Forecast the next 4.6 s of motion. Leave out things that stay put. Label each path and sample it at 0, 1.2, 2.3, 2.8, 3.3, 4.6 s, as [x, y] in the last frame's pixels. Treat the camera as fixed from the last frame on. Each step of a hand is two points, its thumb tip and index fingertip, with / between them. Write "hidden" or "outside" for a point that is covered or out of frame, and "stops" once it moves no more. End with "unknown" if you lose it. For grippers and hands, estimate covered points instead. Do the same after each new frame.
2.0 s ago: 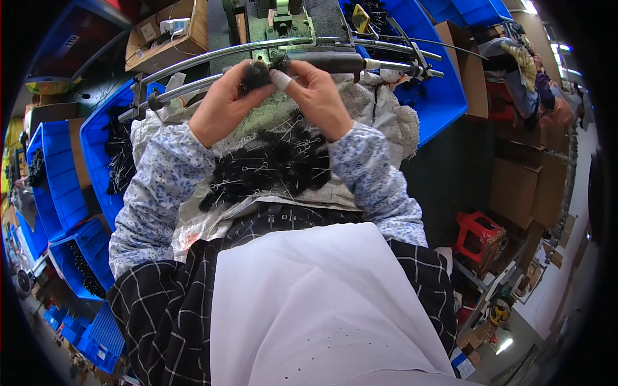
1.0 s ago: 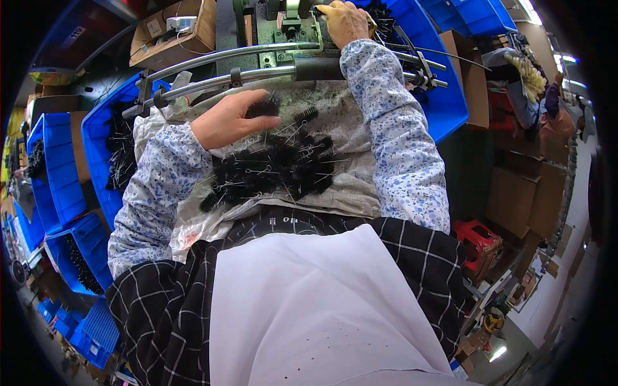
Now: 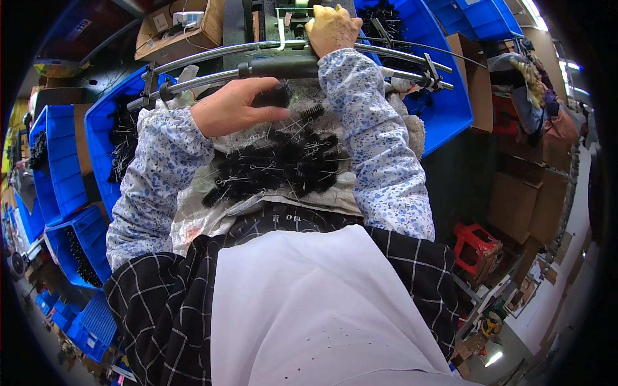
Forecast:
sliding metal carriage with black grip: [287, 69] [344, 68] [344, 68] [325, 67] [303, 66] [342, 67]
black bristle wire brush: [275, 95] [311, 55] [329, 11] [325, 11] [308, 12] hidden
black bristle wire brush: hidden [267, 87] [266, 100] [260, 89] [266, 77] [333, 12]
black bristle wire brush: hidden hidden hidden hidden [275, 96] [263, 90]
left hand: [284, 116]/[275, 84] [288, 97]/[279, 88] [274, 110]/[271, 94] [272, 100]/[271, 87] [275, 83]/[273, 68] [281, 97]/[284, 73]
right hand: [316, 18]/[318, 16] [308, 62]/[309, 47] [332, 13]/[329, 7] [339, 21]/[346, 10] [325, 21]/[329, 11] [343, 16]/[343, 10]

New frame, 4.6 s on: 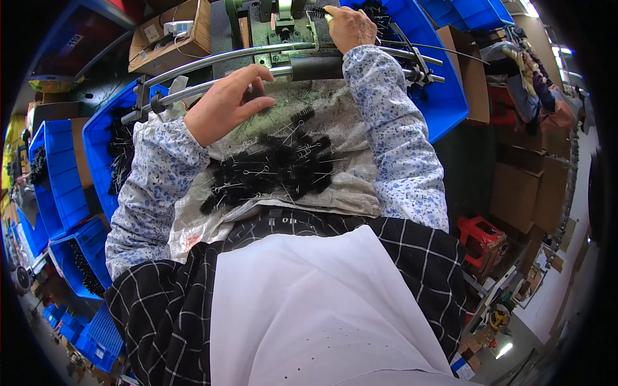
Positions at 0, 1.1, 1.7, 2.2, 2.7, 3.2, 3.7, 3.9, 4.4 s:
sliding metal carriage with black grip: [327, 68] [291, 69] [327, 66] [326, 67] [326, 67] [326, 67] [326, 67] [325, 68] [276, 71]
black bristle wire brush: [318, 13] [292, 14] [325, 12] hidden hidden hidden hidden hidden hidden
black bristle wire brush: [251, 96] [266, 95] [266, 95] [313, 82] [317, 15] [310, 13] [311, 8] [318, 11] [283, 14]
black bristle wire brush: [302, 116] [302, 116] [302, 116] [302, 116] [302, 116] [307, 121] [293, 111] [285, 108] [264, 103]
left hand: [269, 102]/[270, 78] [271, 107]/[277, 88] [260, 91]/[269, 80] [299, 82]/[304, 72] [296, 139]/[290, 114] [295, 137]/[297, 116] [274, 133]/[289, 126] [272, 132]/[276, 126] [255, 132]/[254, 127]
right hand: [327, 16]/[327, 11] [311, 20]/[313, 16] [346, 14]/[349, 11] [345, 54]/[342, 45] [326, 19]/[326, 17] [318, 13]/[318, 14] [326, 13]/[328, 2] [335, 25]/[342, 11] [296, 24]/[302, 17]

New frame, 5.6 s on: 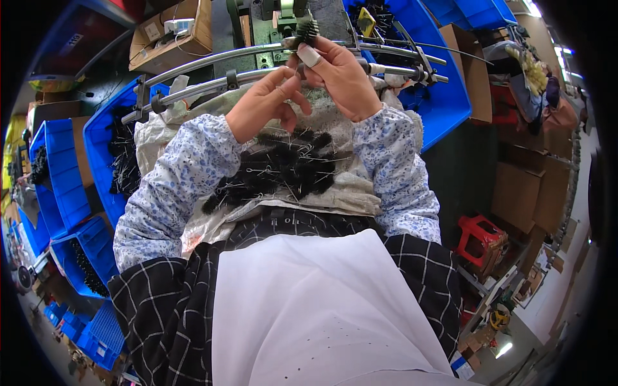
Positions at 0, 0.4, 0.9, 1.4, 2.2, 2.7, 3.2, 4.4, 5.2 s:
sliding metal carriage with black grip: [330, 68] [330, 68] [330, 68] [304, 68] [333, 64] [331, 66] [331, 66] [307, 68] [334, 64]
black bristle wire brush: [307, 30] [319, 11] [319, 9] [300, 13] [328, 9] hidden hidden hidden hidden
black bristle wire brush: hidden [270, 105] [274, 102] [270, 103] [279, 99] [317, 61] [320, 11] [305, 13] hidden
black bristle wire brush: hidden hidden [292, 117] [289, 111] hidden hidden [270, 105] [273, 98] [287, 91]
left hand: [297, 80]/[304, 85] [275, 142]/[276, 134] [263, 128]/[263, 121] [262, 124]/[261, 116] [258, 111]/[260, 102] [302, 93]/[308, 90] [251, 123]/[241, 113] [251, 115]/[246, 112] [262, 108]/[262, 102]
right hand: [304, 49]/[293, 39] [335, 15]/[328, 6] [326, 10]/[322, 6] [318, 22]/[324, 7] [351, 11]/[353, 10] [322, 60]/[309, 58] [337, 15]/[328, 5] [319, 22]/[324, 7] [351, 10]/[358, 10]

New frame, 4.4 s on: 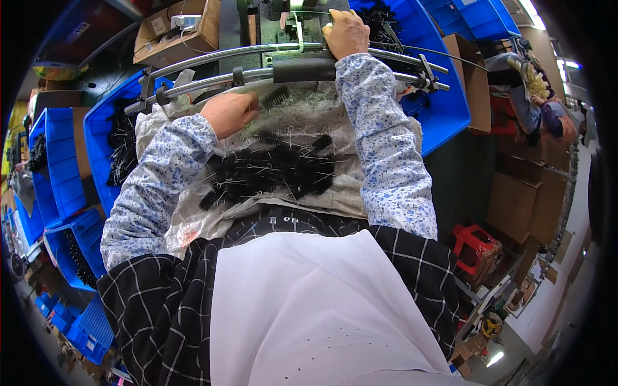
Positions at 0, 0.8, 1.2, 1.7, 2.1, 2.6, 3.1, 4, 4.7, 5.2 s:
sliding metal carriage with black grip: [310, 69] [336, 68] [333, 69] [333, 69] [333, 69] [333, 69] [333, 69] [281, 71] [332, 70] [332, 70]
black bristle wire brush: [275, 97] [290, 91] [319, 65] [338, 20] [325, 15] [322, 15] [318, 13] [289, 17] hidden hidden
bunch of black wire brushes: [272, 171] [272, 171] [272, 171] [282, 171] [286, 169] [276, 164] [261, 154] [265, 159] stops
black bristle wire brush: hidden hidden hidden hidden hidden hidden hidden [245, 124] [257, 108] [311, 44]
left hand: [253, 113]/[248, 110] [265, 107]/[265, 100] [303, 94]/[307, 89] [283, 195]/[309, 168] [281, 189]/[312, 165] [258, 169]/[284, 141] [253, 149]/[267, 107] [244, 135]/[247, 114] [236, 108]/[241, 104] [272, 106]/[275, 74]
right hand: [325, 25]/[330, 10] [356, 15]/[363, 15] [363, 52]/[352, 42] [342, 24]/[338, 16] [330, 15]/[328, 12] [331, 16]/[329, 14] [324, 15]/[323, 9] [308, 19]/[309, 17] [396, 13]/[398, 12] [317, 49]/[314, 34]

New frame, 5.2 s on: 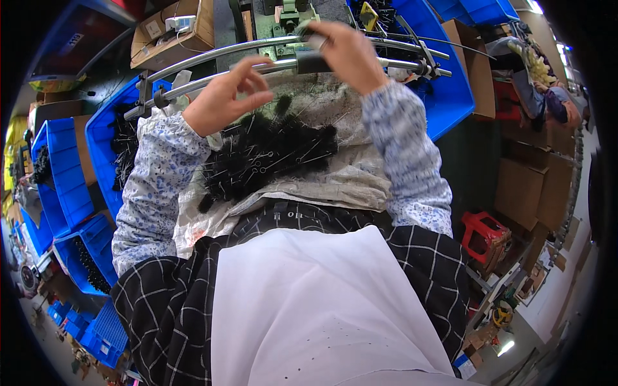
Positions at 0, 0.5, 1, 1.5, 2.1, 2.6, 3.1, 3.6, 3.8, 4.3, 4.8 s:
sliding metal carriage with black grip: [333, 62] [333, 62] [333, 62] [283, 65] [331, 60] stops
black bristle wire brush: [308, 36] [317, 7] [324, 3] [286, 10] hidden hidden hidden hidden hidden hidden hidden
black bristle wire brush: hidden hidden [238, 121] [209, 105] [245, 79] [301, 78] [287, 100] [261, 119] [258, 120] [254, 119] [299, 86]
left hand: [272, 101]/[273, 68] [259, 131]/[263, 114] [234, 128]/[238, 113] [217, 115]/[221, 94] [233, 90]/[239, 69] [290, 86]/[291, 68] [280, 104]/[280, 89] [272, 127]/[274, 112] [270, 127]/[271, 113] [266, 126]/[268, 112] [276, 100]/[282, 85]
right hand: [314, 40]/[310, 26] [324, 6]/[323, 3] [339, 15]/[345, 2] [306, 13]/[306, 10] [348, 4]/[351, 4] [365, 26]/[369, 16] [295, 95]/[291, 85] [373, 26]/[368, 11] [364, 29]/[359, 18] [365, 11]/[364, 5] [314, 71]/[302, 67]

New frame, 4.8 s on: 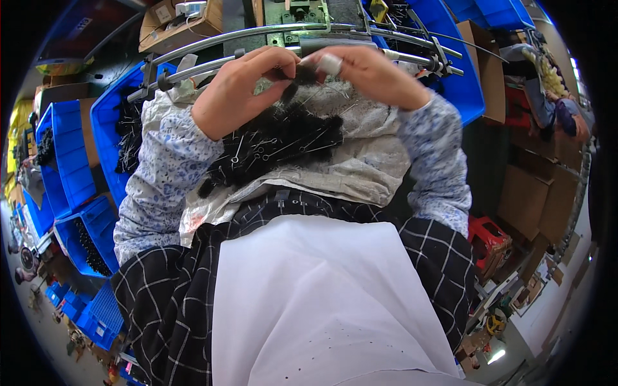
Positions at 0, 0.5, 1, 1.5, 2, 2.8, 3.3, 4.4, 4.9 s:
sliding metal carriage with black grip: [336, 47] [336, 47] [336, 47] [336, 47] [291, 51] [341, 50] [341, 50] [341, 50] [320, 49]
black bristle wire brush: [305, 73] [339, 1] outside outside outside hidden hidden hidden hidden
black bristle wire brush: hidden hidden [277, 117] [243, 105] [257, 89] [283, 63] [264, 56] outside outside
black bristle wire brush: hidden hidden hidden hidden hidden hidden hidden [252, 95] [236, 84]
left hand: [281, 87]/[288, 72] [287, 125]/[292, 97] [273, 128]/[276, 111] [241, 106]/[241, 88] [249, 93]/[252, 73] [263, 70]/[269, 57] [253, 64]/[250, 48] [260, 100]/[266, 82] [261, 98]/[249, 77]
right hand: [322, 59]/[309, 56] [350, 8]/outside [344, 2]/outside [352, 6]/outside [315, 1]/[315, 2] outside [273, 71]/[265, 63] outside [337, 7]/outside

